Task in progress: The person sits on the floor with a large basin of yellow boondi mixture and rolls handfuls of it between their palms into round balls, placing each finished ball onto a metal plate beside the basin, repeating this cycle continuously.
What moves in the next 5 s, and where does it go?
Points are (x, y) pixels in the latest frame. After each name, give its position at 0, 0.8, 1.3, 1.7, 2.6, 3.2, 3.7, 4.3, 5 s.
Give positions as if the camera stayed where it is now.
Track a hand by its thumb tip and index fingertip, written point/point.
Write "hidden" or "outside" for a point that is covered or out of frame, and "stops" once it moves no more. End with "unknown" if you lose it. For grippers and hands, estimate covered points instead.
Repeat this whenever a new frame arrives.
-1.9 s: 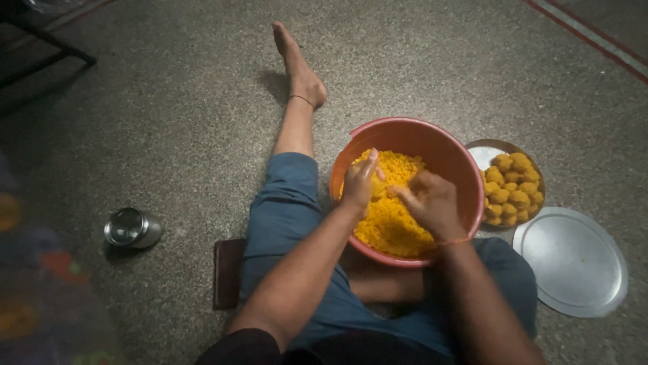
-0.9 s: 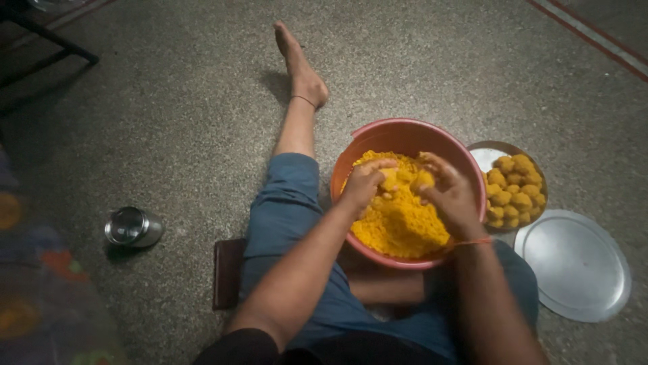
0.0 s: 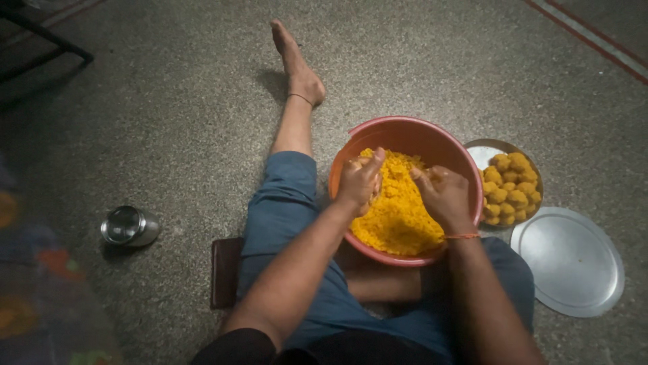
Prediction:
left hand: (378, 150)/(373, 177) (381, 159)/(379, 182) (382, 167)/(387, 167) (379, 156)/(375, 180) (398, 178)/(401, 171) (382, 164)/(387, 169) (388, 166)/(384, 175) (385, 169)/(393, 166) (402, 178)/(416, 179)
right hand: (416, 174)/(422, 180) (426, 173)/(424, 181) (427, 176)/(430, 163) (434, 167)/(432, 186) (393, 200)/(393, 187) (411, 184)/(414, 181) (408, 185)/(422, 189) (427, 178)/(427, 171) (426, 177)/(419, 186)

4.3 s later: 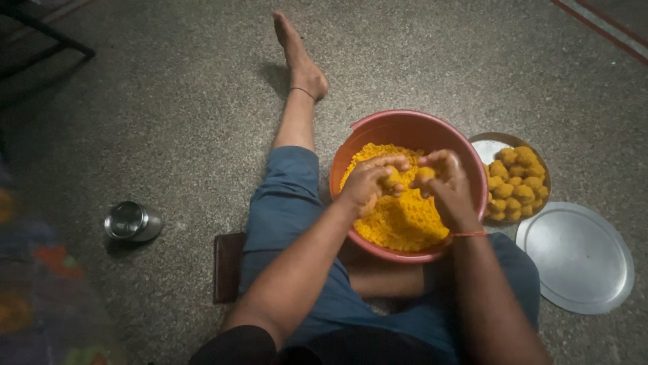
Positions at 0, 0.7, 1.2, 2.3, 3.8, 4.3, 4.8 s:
yellow boondi ball: (425, 176) (425, 181) (425, 184) (447, 165) hidden (414, 170) (424, 181)
yellow boondi ball: (390, 176) hidden hidden (384, 171) hidden (365, 181) (355, 185)
left hand: (388, 164)/(396, 160) (406, 172)/(420, 174) (404, 176)/(407, 169) (385, 156)/(389, 153) (375, 151)/(379, 156) (366, 163)/(373, 167) (364, 162)/(364, 170)
right hand: (431, 173)/(431, 165) (430, 171)/(423, 181) (409, 185)/(406, 171) (455, 158)/(449, 153) (454, 153)/(441, 161) (418, 165)/(409, 161) (427, 160)/(416, 170)

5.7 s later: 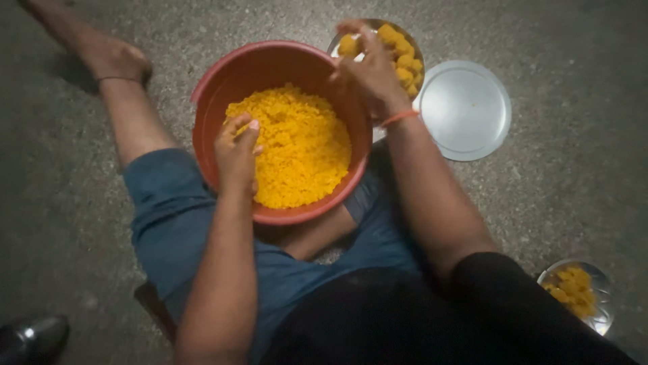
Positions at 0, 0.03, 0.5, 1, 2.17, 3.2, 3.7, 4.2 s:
yellow boondi ball: (349, 46) (360, 35) (349, 43) (338, 51) hidden hidden hidden hidden
yellow boondi ball: (241, 132) (241, 131) (253, 130) (267, 129) hidden hidden hidden hidden
left hand: (255, 123)/(251, 114) (255, 123)/(250, 113) (253, 117)/(257, 115) (240, 120)/(261, 104) (250, 136)/(247, 125) (233, 119)/(246, 111) (232, 100)/(245, 101) (241, 96)/(252, 104)
right hand: (341, 64)/(339, 39) (353, 54)/(351, 29) (404, 20)/(409, 8) (265, 128)/(256, 125) (337, 47)/(340, 38) unknown

